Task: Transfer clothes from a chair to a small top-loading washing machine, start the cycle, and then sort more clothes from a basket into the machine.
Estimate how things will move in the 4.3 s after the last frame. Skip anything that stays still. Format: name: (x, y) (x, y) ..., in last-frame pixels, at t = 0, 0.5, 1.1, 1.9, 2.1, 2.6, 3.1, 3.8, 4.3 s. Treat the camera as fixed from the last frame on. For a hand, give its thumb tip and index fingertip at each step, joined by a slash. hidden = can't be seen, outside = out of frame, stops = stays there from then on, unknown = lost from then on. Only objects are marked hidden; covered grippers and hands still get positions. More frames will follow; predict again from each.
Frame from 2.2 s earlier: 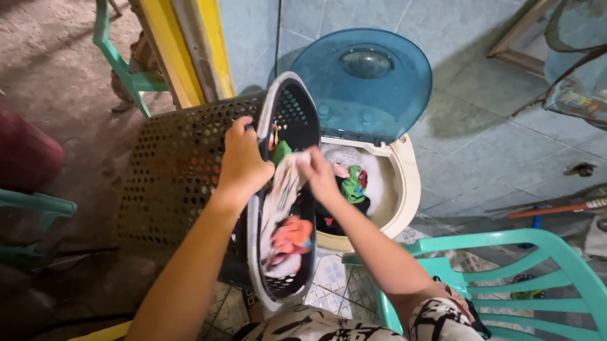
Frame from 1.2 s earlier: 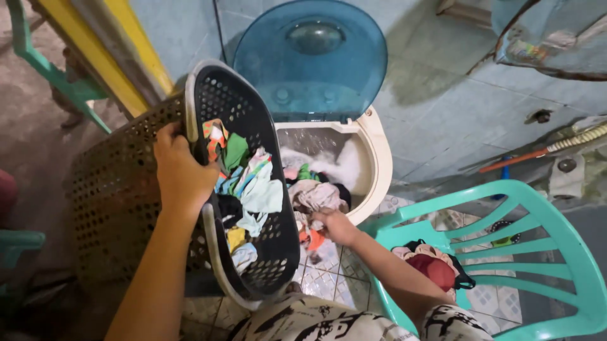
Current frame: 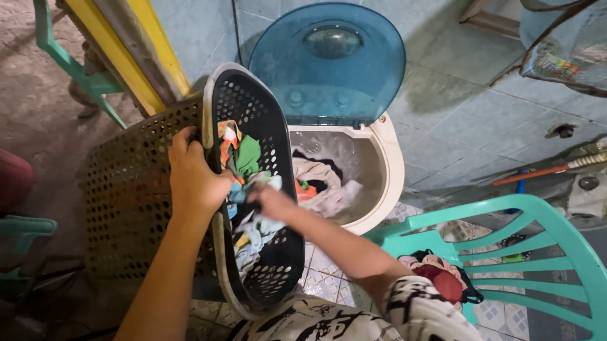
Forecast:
black perforated laundry basket: (196, 194) (194, 196) (189, 196) (189, 195) (187, 196) (196, 194) (198, 194) (183, 197) (192, 199)
green, black and pale mint clothes bunch: (261, 201) (314, 122) (307, 185) hidden hidden hidden hidden hidden hidden
light blue garment: (235, 196) (235, 196) (235, 196) (335, 143) (323, 172) hidden hidden hidden hidden
yellow, blue and black clothes bunch: (245, 250) (245, 250) (245, 250) (262, 197) (266, 203) (295, 162) (326, 165) (303, 167) hidden
pastel, orange and green clothes bunch: (237, 150) (237, 150) (237, 150) (237, 150) (237, 150) (237, 150) (237, 150) (229, 175) (331, 142)
left hand: (225, 169)/(205, 153) (224, 169)/(205, 154) (222, 172)/(201, 152) (222, 175)/(200, 156) (221, 173)/(200, 153) (221, 172)/(202, 155) (221, 174)/(200, 155) (218, 180)/(199, 160) (224, 179)/(205, 158)
right hand: (257, 209)/(248, 200) (337, 105)/(339, 92) (249, 255)/(230, 204) (301, 173)/(293, 136) (248, 249)/(220, 207) (304, 159)/(304, 140) (342, 169)/(362, 131) (221, 193)/(220, 181) (345, 121)/(345, 103)

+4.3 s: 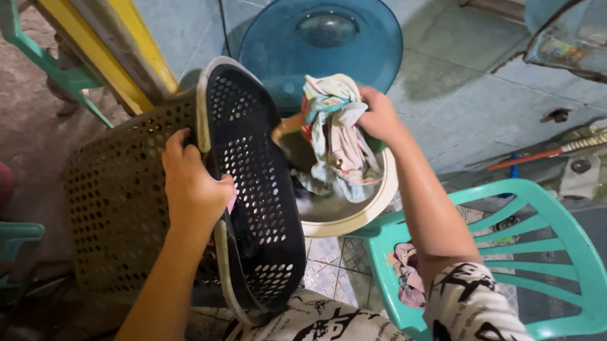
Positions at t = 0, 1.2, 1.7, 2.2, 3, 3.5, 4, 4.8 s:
black perforated laundry basket: (190, 197) (181, 195) (193, 189) (194, 191) (192, 194) (185, 194) (188, 192) (206, 182)
pastel, orange and green clothes bunch: (337, 134) (305, 157) (305, 157) (305, 157) hidden hidden hidden hidden
pink garment: (231, 197) (240, 241) (333, 137) (325, 195) stops
pale grey garment: hidden hidden (228, 197) (231, 219) (310, 168) (303, 178) stops
black cap: hidden hidden hidden hidden hidden hidden (255, 211) (372, 180)
left hand: (222, 176)/(201, 154) (212, 174)/(194, 150) (208, 169)/(188, 143) (218, 186)/(197, 154) (217, 177)/(196, 152) (226, 184)/(204, 156) (235, 176)/(217, 152) (245, 168)/(227, 152)
right hand: (345, 110)/(345, 91) (250, 233)/(230, 231) (323, 149)/(324, 138) (207, 208)/(216, 202) (302, 161)/(308, 134) (210, 191)/(206, 177) (257, 189)/(262, 172) (398, 172)/(388, 167)

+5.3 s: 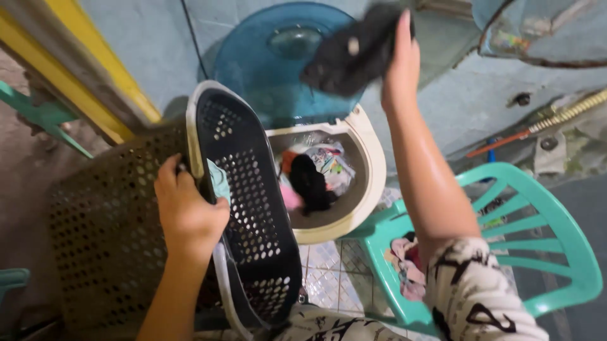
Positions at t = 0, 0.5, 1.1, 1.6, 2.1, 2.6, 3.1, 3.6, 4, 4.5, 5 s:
black perforated laundry basket: (177, 223) (198, 206) (197, 200) (193, 203) (185, 219) (179, 221) (186, 215) (185, 226) (177, 235) (181, 229) (189, 221)
translucent blue washer lid: (285, 66) (285, 66) (299, 76) (305, 79) (312, 83) stops
black cap: (353, 55) (287, 0) (321, 62) (332, 88) stops
black and mint green clothes bunch: (219, 185) (219, 185) (219, 185) (219, 185) (219, 185) (217, 205) (345, 140) (320, 187) (320, 187) hidden hidden
white and pink patterned clothes bunch: hidden (188, 201) (188, 201) (188, 201) (188, 201) (188, 201) (188, 201) (188, 201) (228, 182) (320, 141) (324, 180)
left hand: (217, 195)/(192, 170) (203, 195)/(172, 177) (199, 195)/(169, 181) (199, 203)/(170, 186) (201, 204)/(170, 184) (199, 203)/(166, 176) (183, 193)/(163, 167) (184, 212)/(166, 178) (216, 215)/(195, 190) (204, 208)/(177, 180) (188, 211)/(162, 179)
right hand: (410, 19)/(382, 21) outside (347, 44)/(352, 43) (361, 28)/(377, 27) (250, 185)/(247, 169) (230, 210)/(226, 197) (373, 108)/(372, 91) (213, 241)/(202, 202) (192, 237)/(192, 225) (341, 137)/(329, 110) (313, 169)/(297, 150)

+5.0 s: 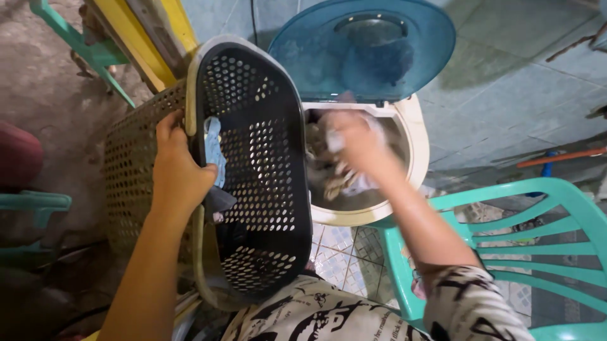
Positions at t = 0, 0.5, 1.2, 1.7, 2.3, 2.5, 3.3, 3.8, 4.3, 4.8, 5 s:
black perforated laundry basket: (211, 172) (191, 178) (224, 174) (233, 177) (192, 165) (185, 162) (197, 191) (199, 189) (193, 188) (208, 182) (219, 157)
white and pink patterned clothes bunch: (349, 153) (333, 142) (333, 142) (333, 142) (333, 142) (333, 142) hidden hidden hidden hidden hidden
black, grey and pink clothes bunch: (222, 204) (283, 179) (370, 144) (402, 125) (333, 125) (333, 125) hidden hidden hidden hidden hidden
blue, cream and rust clothes bunch: (214, 152) (214, 152) (214, 152) (214, 152) hidden hidden (347, 146) (313, 192) (313, 192) (313, 192) hidden
yellow garment with orange trim: hidden hidden hidden hidden hidden hidden (289, 195) (288, 201) (333, 165) (337, 182) hidden
left hand: (211, 162)/(190, 128) (231, 178)/(204, 152) (234, 165)/(211, 132) (232, 166)/(212, 131) (237, 169)/(213, 136) (241, 167)/(218, 139) (254, 161)/(230, 140) (255, 158)/(231, 137) (255, 157)/(229, 137) (242, 151)/(222, 138) (232, 153)/(207, 129)
right hand: (340, 142)/(327, 120) (205, 238)/(198, 220) (408, 140)/(404, 122) (420, 124)/(437, 101) (215, 187)/(200, 164) (224, 179)/(214, 158) (377, 125)/(379, 112) (314, 193)/(312, 157) (356, 174)/(362, 139) (305, 238)/(303, 241) (324, 206)/(321, 205)

